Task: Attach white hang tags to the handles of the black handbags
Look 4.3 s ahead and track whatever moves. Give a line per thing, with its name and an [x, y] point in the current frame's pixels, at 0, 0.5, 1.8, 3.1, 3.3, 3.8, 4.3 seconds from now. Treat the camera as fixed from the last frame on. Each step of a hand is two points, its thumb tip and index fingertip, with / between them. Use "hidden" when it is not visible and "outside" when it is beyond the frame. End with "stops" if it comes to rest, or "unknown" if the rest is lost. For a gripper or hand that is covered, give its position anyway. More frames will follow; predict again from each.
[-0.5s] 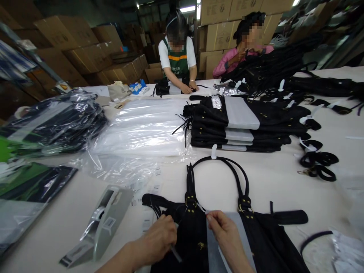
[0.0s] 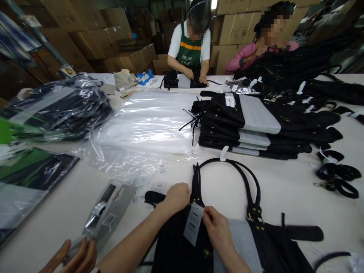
white hang tag with string: hidden hidden [236, 255] [200, 233] stops
grey barcode tag: [193, 224] [192, 229] [188, 232] stops
left hand: [190, 194]/[189, 198] [195, 211]/[193, 205] [195, 206]/[200, 208] [179, 198]/[182, 201] [183, 202]/[187, 196] [189, 201]/[191, 201] [188, 200]/[190, 202]
right hand: [203, 211]/[200, 216] [215, 221]/[211, 224] [203, 209]/[199, 211] [192, 199]/[188, 200] [193, 199]/[189, 201] [194, 200]/[190, 202] [196, 198]/[192, 201]

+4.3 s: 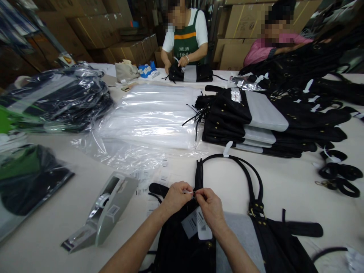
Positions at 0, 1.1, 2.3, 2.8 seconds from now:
white hang tag with string: [204, 225] [206, 209] [211, 219] [197, 218]
grey barcode tag: [191, 224] [202, 228] [191, 246] [192, 255]
left hand: [192, 194]/[193, 196] [191, 193]/[191, 194] [192, 214]/[194, 210] [197, 239]/[199, 230]
right hand: [199, 192]/[195, 195] [203, 210]/[207, 206] [212, 213]/[215, 216] [197, 216]/[203, 218]

